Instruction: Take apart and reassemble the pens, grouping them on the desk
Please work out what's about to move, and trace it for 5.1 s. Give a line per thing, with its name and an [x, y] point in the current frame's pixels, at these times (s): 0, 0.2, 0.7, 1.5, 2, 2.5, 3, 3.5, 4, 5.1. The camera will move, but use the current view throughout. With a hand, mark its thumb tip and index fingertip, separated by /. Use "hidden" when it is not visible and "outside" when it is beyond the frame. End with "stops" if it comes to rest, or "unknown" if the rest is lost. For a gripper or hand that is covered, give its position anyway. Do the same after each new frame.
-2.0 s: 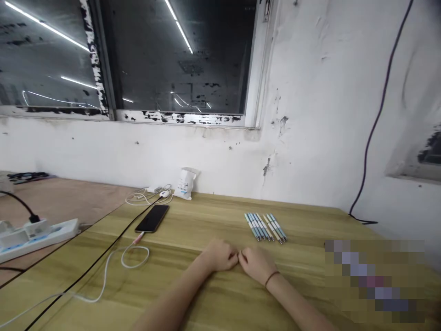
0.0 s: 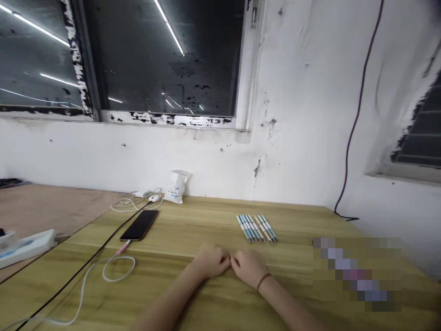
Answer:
bunch of pastel pens: [255, 228] [255, 228] [255, 228] [252, 226] [248, 228] [231, 247] [194, 250] [191, 249] [194, 249] [202, 251]
left hand: [229, 258]/[224, 265] [230, 258]/[223, 265] [230, 258]/[224, 264] [230, 257]/[225, 265] [232, 258]/[227, 265] [221, 226]/[220, 230] [196, 230]/[192, 223] [197, 230]/[200, 229] [201, 235]/[206, 233] [205, 237]/[207, 234]
right hand: [233, 254]/[237, 265] [233, 254]/[237, 264] [233, 253]/[238, 263] [245, 226]/[259, 217] [246, 232]/[245, 227] [220, 242]/[219, 236] [195, 236]/[195, 237] [201, 246]/[200, 244] [209, 240]/[205, 240] [212, 247]/[206, 244]

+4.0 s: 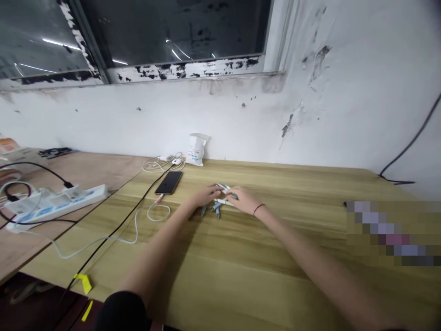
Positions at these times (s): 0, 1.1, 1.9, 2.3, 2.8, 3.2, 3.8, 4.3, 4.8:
bunch of pastel pens: [215, 202] [223, 204] [225, 196] [220, 193] [201, 196] stops
green and white pen: hidden [235, 207] [244, 198] [255, 206] [251, 210] [251, 210] [251, 212] [246, 214] [246, 215]
left hand: [221, 192]/[225, 191] [225, 194]/[226, 192] [231, 200]/[230, 190] [225, 202]/[224, 190] [239, 209]/[241, 192] [236, 207]/[240, 203] [240, 209]/[237, 214] [246, 218]/[250, 213] [249, 223]/[252, 214]
right hand: [229, 196]/[224, 196] [231, 202]/[226, 199] [239, 194]/[238, 189] [254, 206]/[255, 202] [257, 217]/[255, 210] [265, 212]/[270, 228] [268, 214]/[263, 216] [259, 215]/[257, 221] [254, 218]/[252, 213]

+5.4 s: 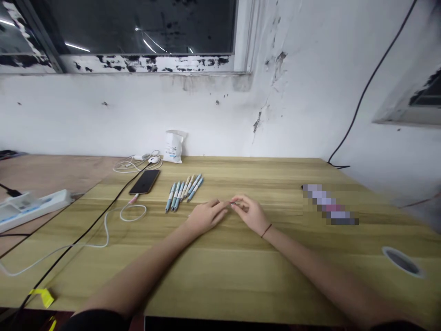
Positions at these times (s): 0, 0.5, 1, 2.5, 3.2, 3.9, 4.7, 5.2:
green and white pen: [223, 205] [221, 204] [220, 202] [224, 204] [224, 204] [224, 201] [252, 185] [245, 180]
left hand: [224, 212]/[229, 204] [222, 210]/[225, 204] [220, 206]/[224, 199] [222, 209]/[228, 204] [222, 209]/[228, 203] [216, 205]/[220, 199] [201, 192]/[200, 188] [203, 193]/[199, 193]
right hand: [233, 206]/[232, 202] [234, 204]/[231, 204] [236, 201]/[234, 202] [233, 206]/[231, 205] [233, 206]/[232, 208] [239, 202]/[237, 204] [257, 192]/[259, 196] [245, 188]/[247, 192]

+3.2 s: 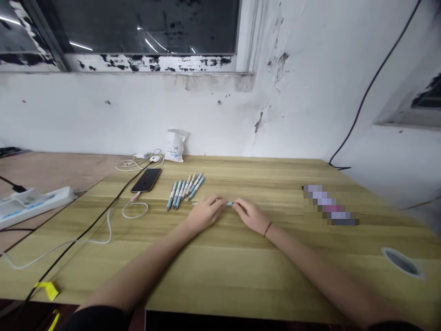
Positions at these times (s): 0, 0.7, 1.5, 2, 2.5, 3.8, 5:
green and white pen: [225, 203] [225, 200] [253, 185] [246, 180] [240, 180] stops
blue and white pen: [196, 188] [196, 188] [196, 188] [204, 191] [206, 186] [226, 201] [225, 205]
left hand: [223, 208]/[229, 202] [217, 203]/[221, 198] [202, 191]/[201, 187] [204, 192]/[200, 192] [205, 188]/[207, 182] [217, 201]/[223, 199] [223, 211]/[230, 206]
right hand: [234, 205]/[233, 207] [240, 201]/[238, 203] [257, 192]/[259, 195] [245, 188]/[248, 192] [240, 189]/[243, 195] [238, 206]/[239, 214] [234, 206]/[232, 209]

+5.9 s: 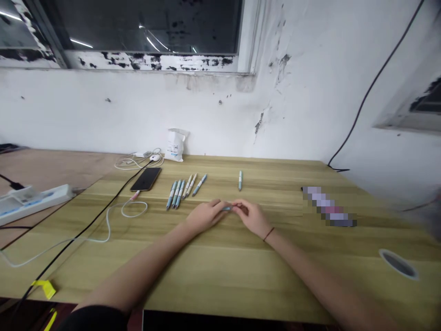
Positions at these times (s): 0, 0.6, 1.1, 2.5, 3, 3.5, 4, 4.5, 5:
right hand: [234, 207]/[231, 206] [239, 202]/[236, 202] [235, 206]/[231, 207] [234, 207]/[232, 204] [234, 207]/[234, 206] [235, 206]/[235, 211] [234, 207]/[234, 209] [234, 208]/[233, 209] [236, 206]/[237, 215]

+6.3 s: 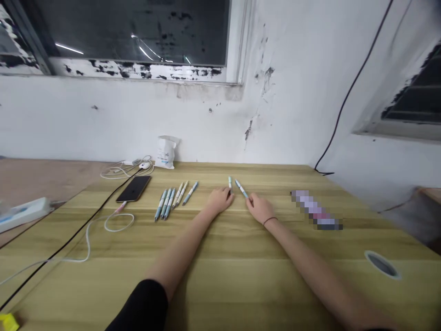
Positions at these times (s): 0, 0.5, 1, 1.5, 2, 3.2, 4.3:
blue and white pen: [242, 189] [235, 188] [236, 186] [235, 186] stops
blue and white pen: [191, 192] [191, 192] [191, 192] [191, 192] [191, 192] [220, 205] [224, 207]
left hand: [234, 195]/[233, 191] [232, 195]/[233, 190] [232, 195]/[234, 191] [233, 195]/[235, 191] [233, 195]/[235, 191] [220, 203]/[217, 183] [211, 206]/[213, 205]
right hand: [247, 198]/[250, 202] [238, 196]/[240, 199] [237, 197]/[237, 195] [238, 198]/[236, 195] [237, 198]/[235, 196] [224, 214]/[222, 221] [241, 208]/[237, 213]

